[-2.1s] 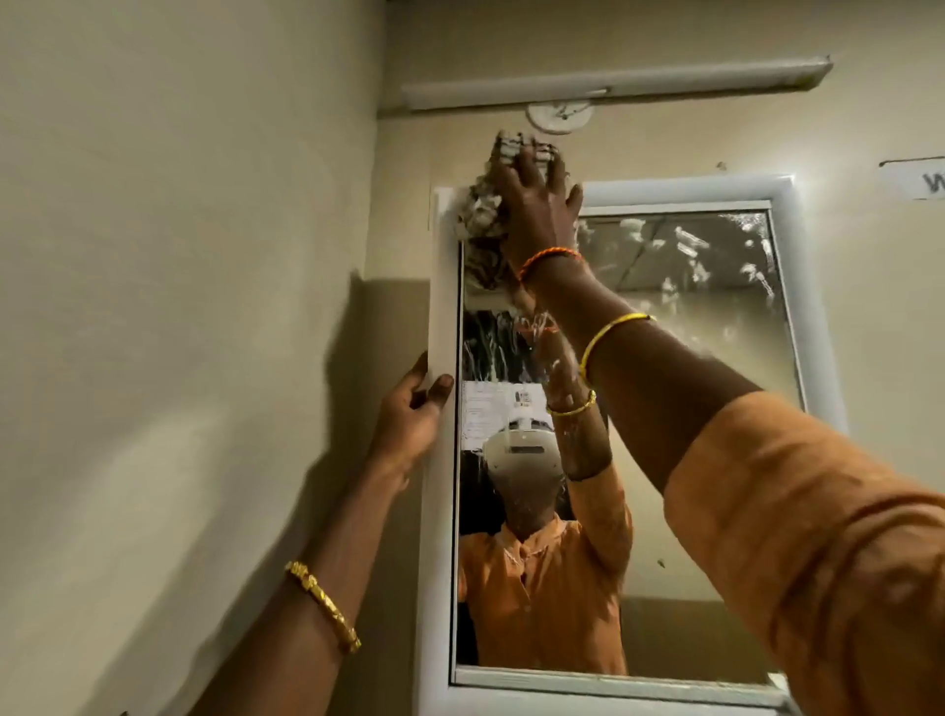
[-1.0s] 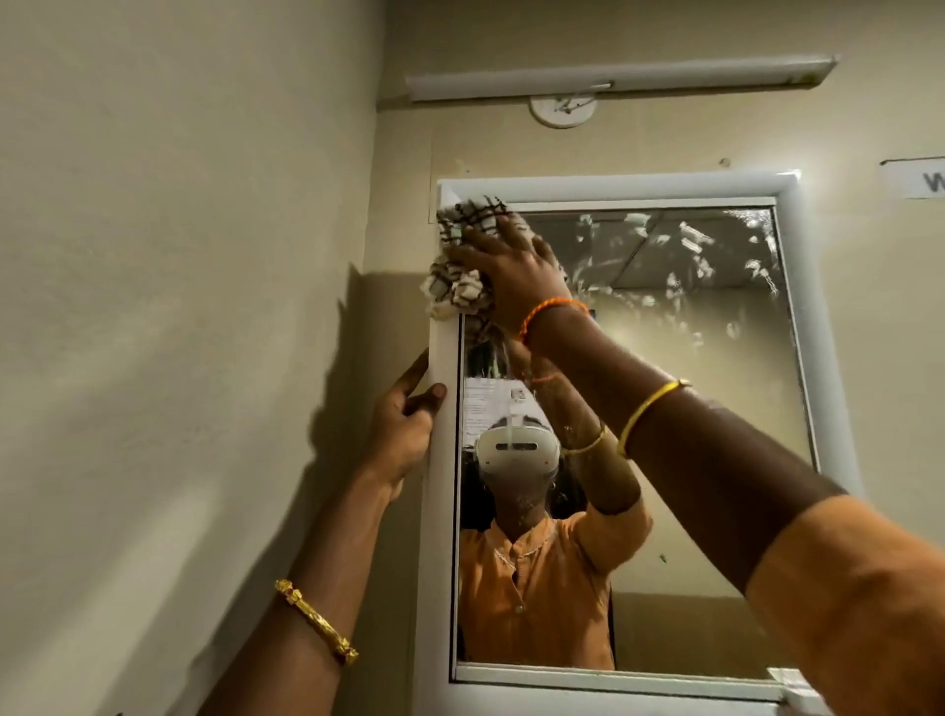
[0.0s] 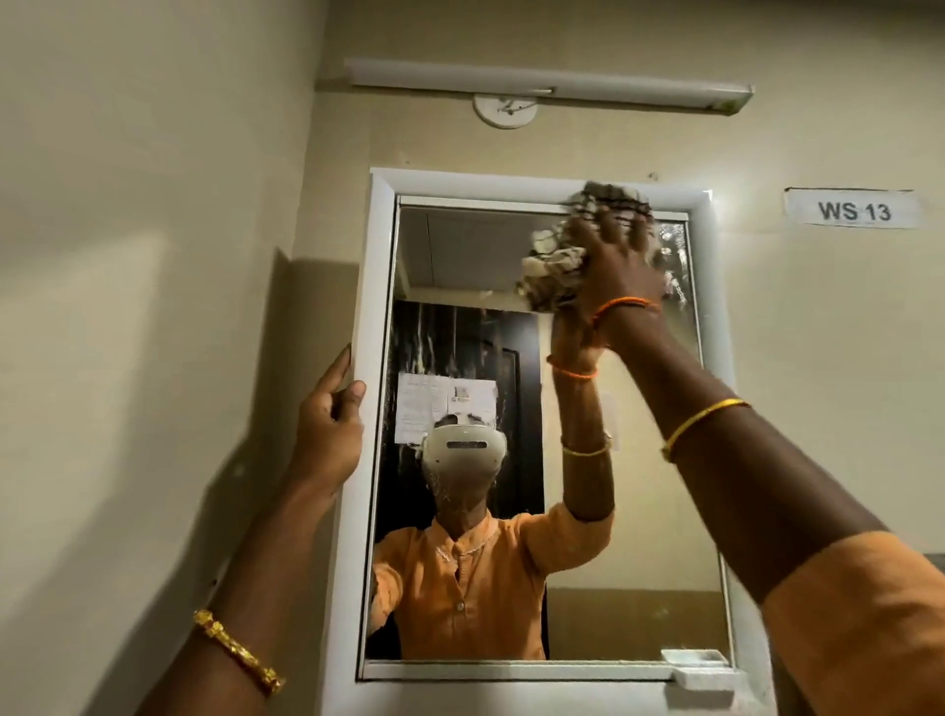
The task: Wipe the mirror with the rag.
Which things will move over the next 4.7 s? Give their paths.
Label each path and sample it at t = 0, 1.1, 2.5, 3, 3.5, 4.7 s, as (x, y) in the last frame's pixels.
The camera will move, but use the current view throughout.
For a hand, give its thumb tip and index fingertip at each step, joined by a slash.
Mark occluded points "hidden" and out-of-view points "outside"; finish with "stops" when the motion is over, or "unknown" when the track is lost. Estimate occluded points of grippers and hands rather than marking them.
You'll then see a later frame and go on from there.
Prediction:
checkered rag: (591, 247) (670, 258) (527, 277) (500, 280) (475, 282) (373, 341)
right hand: (584, 266)/(574, 213) (675, 282)/(670, 218) (491, 313)/(511, 246) unknown

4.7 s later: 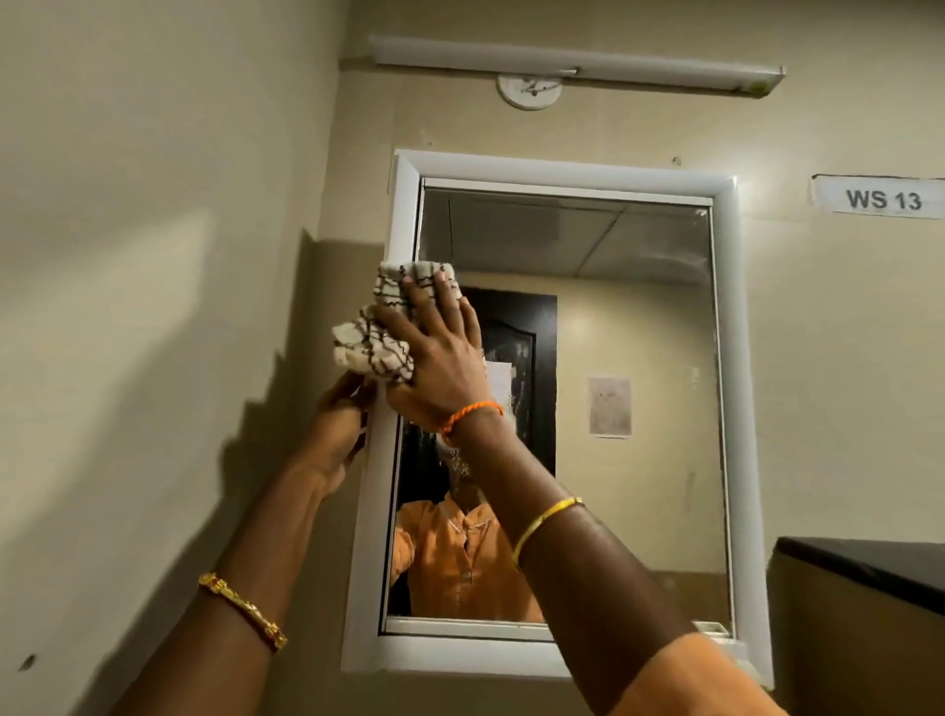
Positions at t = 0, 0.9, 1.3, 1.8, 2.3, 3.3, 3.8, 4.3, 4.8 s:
checkered rag: (399, 320) (408, 455) (486, 369) (480, 367) (617, 363) (715, 434) (710, 442) (658, 437) (577, 435)
left hand: (375, 380)/(387, 359) (348, 389)/(383, 379) (365, 413)/(397, 411) (382, 433)/(373, 398) (378, 439)/(369, 401) (385, 455)/(362, 417) (386, 458)/(365, 418) (384, 469)/(367, 425) (381, 473)/(362, 430)
right hand: (385, 380)/(376, 305) (395, 505)/(385, 437) (446, 413)/(457, 358) (395, 399)/(457, 327) (571, 402)/(581, 336) (659, 464)/(677, 396) (654, 466)/(688, 394) (601, 440)/(646, 384) (517, 454)/(551, 392)

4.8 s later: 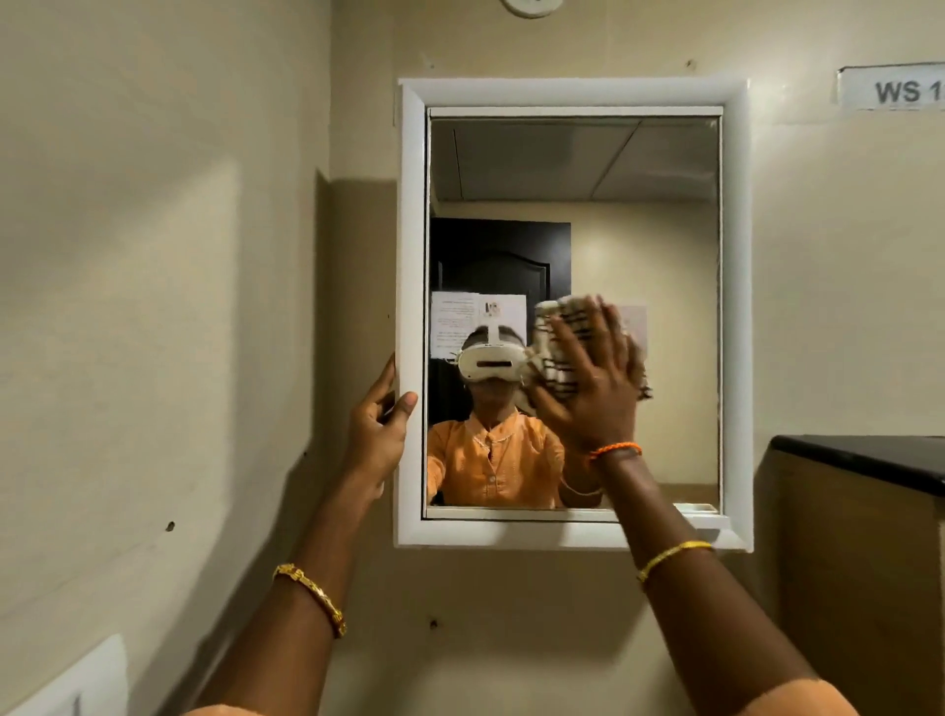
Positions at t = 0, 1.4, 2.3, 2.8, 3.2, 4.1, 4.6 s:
checkered rag: (585, 351) (452, 383) (624, 396) (574, 429) (707, 417) (616, 455) (649, 458)
left hand: (413, 393)/(392, 358) (381, 384)/(419, 379) (407, 425)/(401, 404) (408, 430)/(403, 410) (411, 435)/(400, 414) (411, 453)/(394, 429) (414, 450)/(395, 425)
right hand: (531, 371)/(561, 314) (414, 428)/(411, 358) (570, 417)/(597, 351) (527, 443)/(540, 392) (676, 400)/(701, 367) (580, 451)/(591, 410) (633, 450)/(643, 414)

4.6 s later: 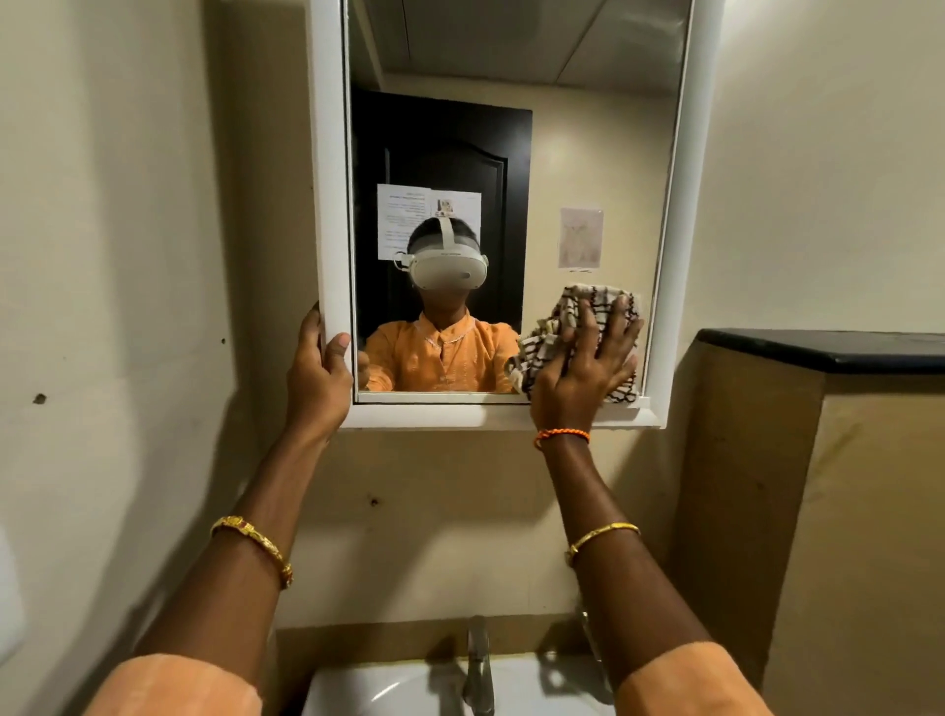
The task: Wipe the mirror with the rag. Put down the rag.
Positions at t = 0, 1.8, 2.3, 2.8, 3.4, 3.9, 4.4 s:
checkered rag: (582, 343) (539, 407) (514, 486) (526, 568) (627, 536) (834, 304) (809, 332)
left hand: (342, 334)/(322, 308) (344, 393)/(320, 368) (372, 472)/(359, 434) (502, 572)/(527, 574) (591, 508)/(596, 513) (824, 314)/(754, 268) (797, 309)/(766, 315)
right hand: (567, 334)/(580, 300) (527, 426)/(500, 395) (516, 481)/(500, 434) (564, 499)/(514, 534) (649, 536)/(632, 513) (857, 293)/(864, 269) (828, 311)/(851, 320)

